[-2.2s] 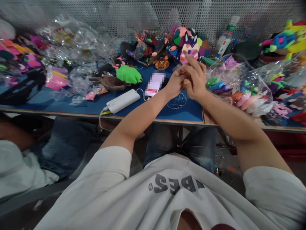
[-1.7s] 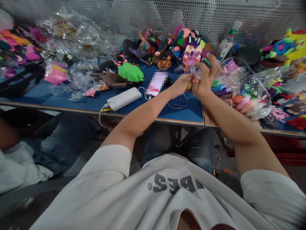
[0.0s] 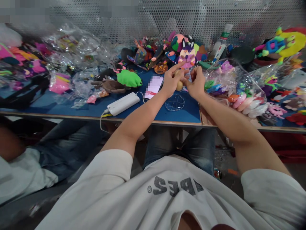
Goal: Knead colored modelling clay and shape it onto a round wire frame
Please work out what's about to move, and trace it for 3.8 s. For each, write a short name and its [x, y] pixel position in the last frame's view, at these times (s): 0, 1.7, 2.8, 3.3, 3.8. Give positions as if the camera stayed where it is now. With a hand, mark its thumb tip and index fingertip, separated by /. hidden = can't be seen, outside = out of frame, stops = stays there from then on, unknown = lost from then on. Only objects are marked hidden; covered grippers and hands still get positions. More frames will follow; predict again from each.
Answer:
tan modelling clay: [180, 81] [187, 78] [186, 80] [181, 79] [186, 76]
left hand: [186, 69]/[187, 65] [185, 71]/[186, 68] [189, 87]/[188, 72] [183, 77]/[185, 70] [192, 81]/[189, 68]
right hand: [185, 79]/[186, 69] [188, 77]/[187, 73] [187, 79]/[184, 69] [187, 79]/[183, 70] [180, 80]/[180, 72]

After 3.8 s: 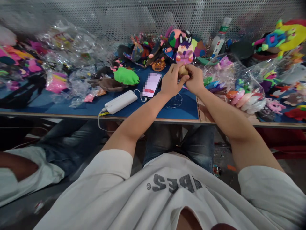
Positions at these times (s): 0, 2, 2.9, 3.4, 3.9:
tan modelling clay: [183, 73] [174, 72] [176, 74] [178, 73] [179, 75]
left hand: [189, 77]/[186, 65] [161, 59]/[168, 64] unknown
right hand: [177, 77]/[177, 68] [171, 70]/[174, 70] [182, 66]/[180, 73] [181, 68]/[181, 64] unknown

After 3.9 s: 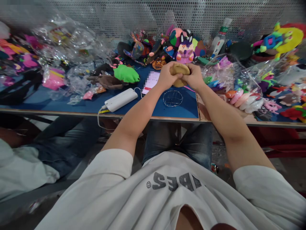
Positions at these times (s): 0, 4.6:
left hand: [182, 75]/[180, 66] [175, 62]/[169, 74]

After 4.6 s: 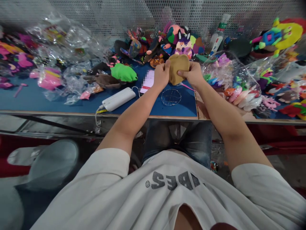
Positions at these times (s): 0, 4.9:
left hand: [172, 59]/[167, 73] [172, 119]/[177, 117]

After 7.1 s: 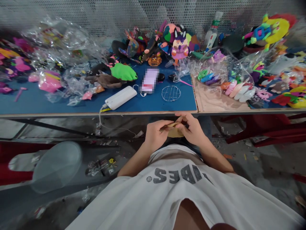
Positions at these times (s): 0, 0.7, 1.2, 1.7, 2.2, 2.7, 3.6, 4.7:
tan modelling clay: [175, 129] [172, 131] [172, 130] [173, 128] [171, 126] [171, 124] [169, 92] [173, 84]
round wire frame: [171, 93] [171, 93] [171, 93] [171, 93] [171, 93] [171, 93] hidden [175, 83]
left hand: [172, 127]/[174, 122] [172, 127]/[172, 124] [171, 129]/[171, 125] [170, 125]/[170, 120] [167, 125]/[166, 118] [161, 119]/[163, 125] [162, 93]/[159, 81] [168, 89]/[168, 88]
right hand: [176, 126]/[175, 118] [176, 128]/[175, 126] [178, 126]/[178, 127] [179, 125]/[180, 120] [179, 129]/[179, 123] [180, 124]/[180, 122] [176, 87]/[175, 81] [190, 70]/[188, 75]

